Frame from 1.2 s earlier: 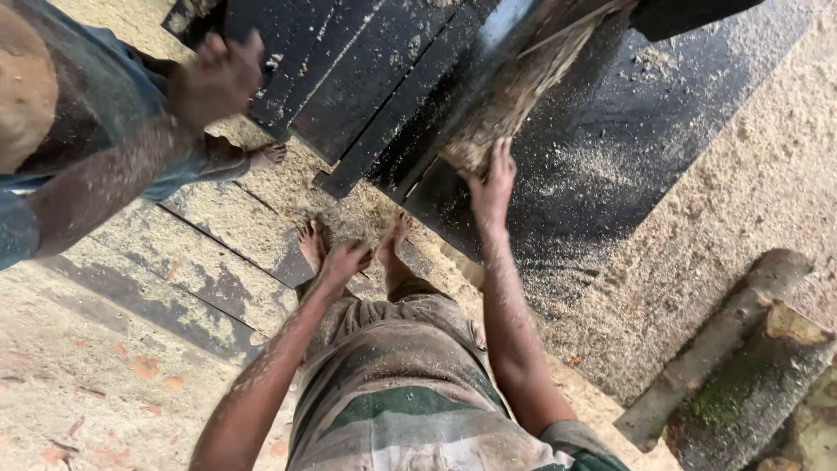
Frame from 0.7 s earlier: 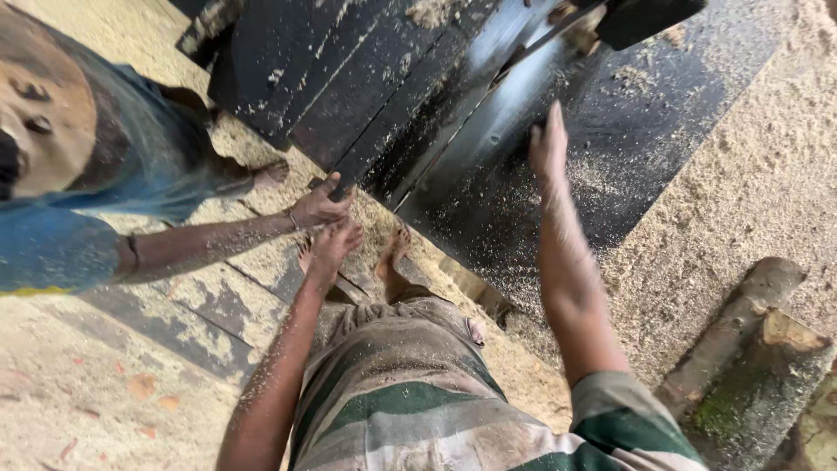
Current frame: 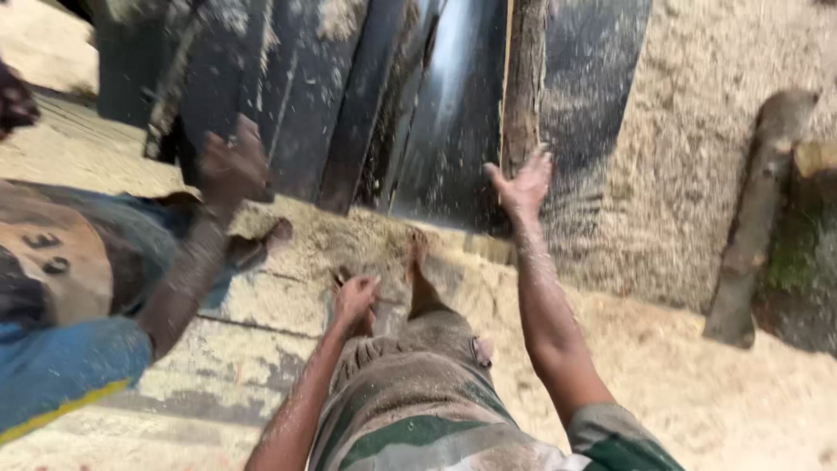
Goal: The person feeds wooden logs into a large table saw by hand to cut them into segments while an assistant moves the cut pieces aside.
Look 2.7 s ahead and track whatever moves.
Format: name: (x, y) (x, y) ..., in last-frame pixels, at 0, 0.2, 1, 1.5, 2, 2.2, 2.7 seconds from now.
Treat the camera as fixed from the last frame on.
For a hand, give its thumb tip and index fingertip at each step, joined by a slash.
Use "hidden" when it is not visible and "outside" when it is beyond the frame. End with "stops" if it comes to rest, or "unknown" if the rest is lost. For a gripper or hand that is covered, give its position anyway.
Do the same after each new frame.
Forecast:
split wooden log with brown bark: (524, 76) (499, 156) (404, 81) hidden hidden hidden hidden
left hand: (376, 280)/(372, 279) (393, 285)/(398, 285) (383, 235)/(380, 231) (308, 342)/(310, 354) (310, 264)/(306, 275) (320, 261)/(304, 262) (327, 239)/(313, 242)
right hand: (492, 167)/(541, 149) (449, 235)/(485, 211) (396, 158)/(421, 115) (425, 186)/(442, 155) (476, 234)/(489, 210) (538, 212)/(558, 194) (725, 277)/(784, 313)

